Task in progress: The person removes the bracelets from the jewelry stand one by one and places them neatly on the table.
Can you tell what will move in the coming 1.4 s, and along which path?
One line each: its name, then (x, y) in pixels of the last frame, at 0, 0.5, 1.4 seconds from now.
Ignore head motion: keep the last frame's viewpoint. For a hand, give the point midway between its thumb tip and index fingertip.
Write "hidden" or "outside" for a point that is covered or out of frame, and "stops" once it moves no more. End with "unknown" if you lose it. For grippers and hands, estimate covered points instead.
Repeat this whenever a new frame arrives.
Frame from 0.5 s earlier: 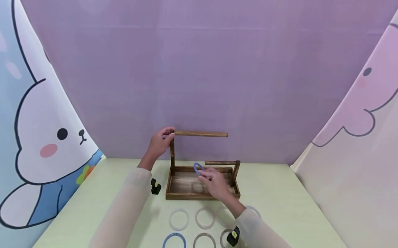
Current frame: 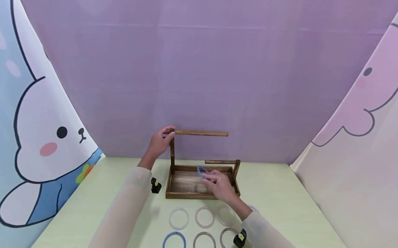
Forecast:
light blue bangle bracelet: (203, 172) (206, 176) (222, 183)
right hand: (200, 178) (206, 183) (222, 191)

